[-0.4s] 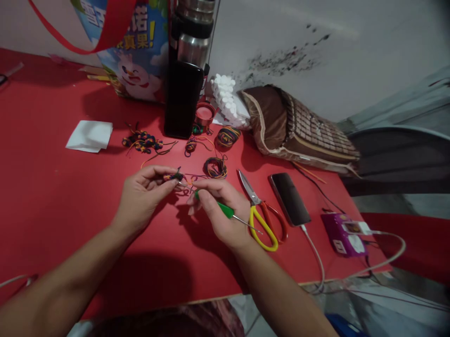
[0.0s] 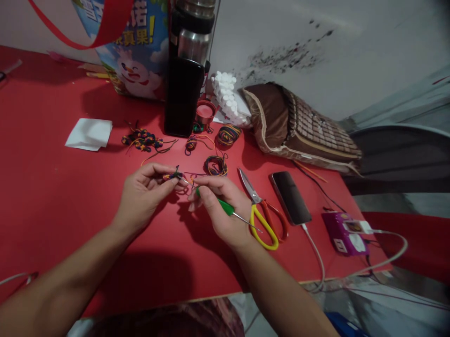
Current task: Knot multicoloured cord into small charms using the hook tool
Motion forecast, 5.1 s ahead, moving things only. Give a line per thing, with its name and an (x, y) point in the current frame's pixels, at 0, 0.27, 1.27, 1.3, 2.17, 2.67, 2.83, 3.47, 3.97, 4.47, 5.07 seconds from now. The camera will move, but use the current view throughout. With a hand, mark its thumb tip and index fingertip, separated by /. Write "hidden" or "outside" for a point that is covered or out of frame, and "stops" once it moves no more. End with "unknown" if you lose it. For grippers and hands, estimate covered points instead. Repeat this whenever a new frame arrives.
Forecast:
green-handled metal hook tool: (221, 204) (221, 204) (208, 210) (211, 210) (219, 202) (218, 203) (217, 203) (199, 218) (199, 216) (200, 214) (233, 181)
right hand: (200, 188)/(194, 183) (200, 187)/(195, 184) (187, 196)/(178, 191) (189, 193)/(181, 189) (194, 190)/(187, 185) (194, 190)/(186, 184) (191, 191)/(185, 185) (184, 203)/(171, 189) (183, 202)/(171, 187) (185, 201)/(171, 184) (207, 185)/(195, 188)

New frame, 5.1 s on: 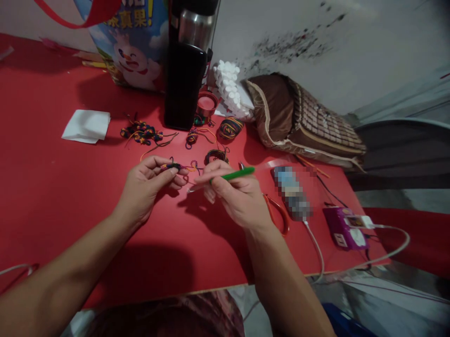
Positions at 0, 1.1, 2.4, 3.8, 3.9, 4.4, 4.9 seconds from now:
green-handled metal hook tool: (236, 174) (188, 187) (219, 182) (207, 201) (209, 201) (212, 198) (215, 201)
left hand: (181, 169)/(173, 166) (172, 164)/(165, 158) (179, 171)/(175, 163) (177, 170)/(171, 164) (177, 171)/(173, 164) (175, 171)/(174, 165) (176, 169)/(172, 162)
right hand: (208, 178)/(196, 181) (186, 197)/(179, 176) (204, 174)/(194, 171) (190, 191)/(176, 180) (193, 189)/(178, 181) (196, 185)/(182, 178) (197, 188)/(182, 181)

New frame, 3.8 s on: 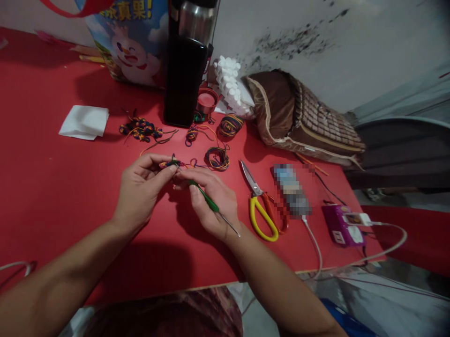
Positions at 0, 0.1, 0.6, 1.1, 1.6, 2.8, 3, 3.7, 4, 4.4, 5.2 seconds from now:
green-handled metal hook tool: (208, 198) (210, 198) (213, 195) (215, 198) (215, 200) (211, 202) (209, 202) (201, 204) (197, 209) (198, 230) (198, 221)
multicoloured cord charm in progress: (172, 164) (172, 164) (173, 164) (171, 162) (172, 165) (173, 166) (172, 165) (174, 166) (178, 172) (185, 183) (189, 183)
left hand: (177, 167)/(171, 161) (178, 167)/(173, 160) (175, 168)/(175, 162) (176, 165)/(172, 159) (176, 167)/(173, 159) (179, 168)/(174, 163) (178, 167)/(173, 163) (181, 169)/(174, 163) (188, 176)/(183, 173) (197, 187)/(192, 187) (195, 187)/(192, 187)
right hand: (191, 188)/(176, 177) (193, 186)/(178, 177) (196, 182)/(182, 175) (198, 184)/(183, 178) (198, 186)/(182, 180) (195, 188)/(181, 179) (192, 190)/(179, 180) (186, 194)/(175, 173) (176, 211)/(192, 145) (203, 177)/(189, 163) (198, 175)/(201, 182)

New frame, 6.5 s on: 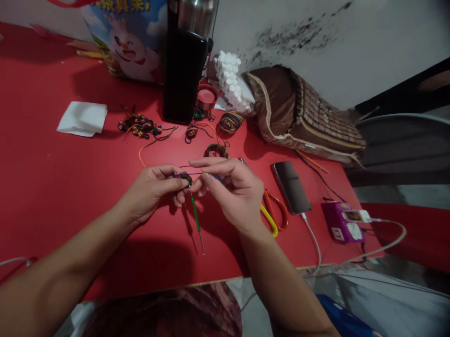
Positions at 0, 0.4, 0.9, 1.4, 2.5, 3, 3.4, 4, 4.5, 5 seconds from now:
green-handled metal hook tool: (195, 213) (194, 212) (193, 212) (185, 212) (201, 204) (209, 206) (215, 207) (239, 187) (218, 206) (236, 180)
multicoloured cord charm in progress: (185, 178) (184, 177) (183, 176) (178, 171) (176, 166) (177, 167) (177, 171) (181, 179) (175, 174) (185, 183)
left hand: (191, 182)/(189, 184) (191, 182)/(189, 183) (190, 181)/(186, 183) (186, 170)/(182, 177) (182, 169)/(177, 167) (182, 167)/(179, 168) (178, 175)/(178, 171) (184, 182)/(183, 182) (178, 179)/(179, 176) (188, 185)/(185, 184)
right hand: (203, 174)/(202, 174) (200, 176)/(189, 172) (205, 181)/(190, 183) (180, 205)/(177, 175) (185, 183)/(177, 173) (188, 183)/(182, 174) (190, 183)/(181, 179) (199, 175)/(196, 188) (190, 182)/(182, 187) (202, 174)/(198, 184)

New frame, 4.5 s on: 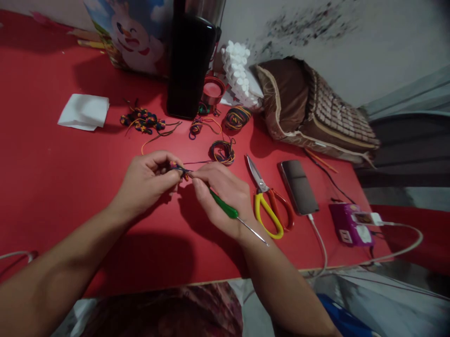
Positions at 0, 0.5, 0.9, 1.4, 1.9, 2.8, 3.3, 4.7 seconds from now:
green-handled metal hook tool: (224, 206) (245, 178) (239, 184) (269, 170) (226, 181) (227, 178) (231, 173) (216, 179)
multicoloured cord charm in progress: (179, 171) (189, 180) (189, 176) (183, 162) (189, 174) (192, 172) (197, 179) (186, 176)
left hand: (182, 176)/(183, 173) (192, 183)/(190, 182) (198, 179)/(193, 176) (187, 167)/(189, 156) (195, 179)/(209, 158) (192, 171)/(186, 174) (196, 182)/(193, 176) (195, 175)/(190, 171)
right hand: (196, 180)/(187, 184) (209, 172)/(203, 182) (200, 172)/(198, 188) (263, 138)/(232, 138) (192, 168)/(198, 176) (194, 169)/(198, 174) (199, 162)/(210, 173) (184, 176)/(192, 170)

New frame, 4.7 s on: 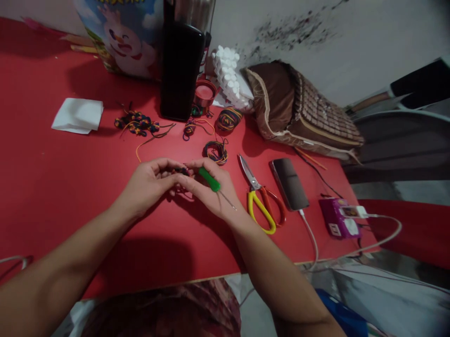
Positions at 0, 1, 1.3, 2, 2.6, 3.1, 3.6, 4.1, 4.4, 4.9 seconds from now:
green-handled metal hook tool: (209, 179) (218, 179) (208, 184) (227, 180) (236, 179) (240, 177) (247, 177) (251, 184) (249, 193) (238, 198)
multicoloured cord charm in progress: (180, 176) (179, 175) (169, 166) (174, 166) (179, 174) (184, 178) (185, 175) (178, 172) stops
left hand: (188, 175)/(184, 172) (185, 166)/(177, 171) (170, 155)/(162, 157) (181, 169)/(182, 159) (191, 183)/(189, 171) (190, 181)/(190, 181) (188, 176)/(194, 169) (190, 176)/(190, 171) (187, 177)/(187, 170) (184, 178)/(184, 174)
right hand: (178, 176)/(185, 171) (187, 161)/(191, 178) (179, 178)/(182, 183) (196, 164)/(198, 172) (204, 160)/(204, 169) (209, 157)/(208, 165) (217, 155)/(213, 160) (237, 157)/(214, 158) (240, 166)/(206, 171) (203, 175)/(202, 175)

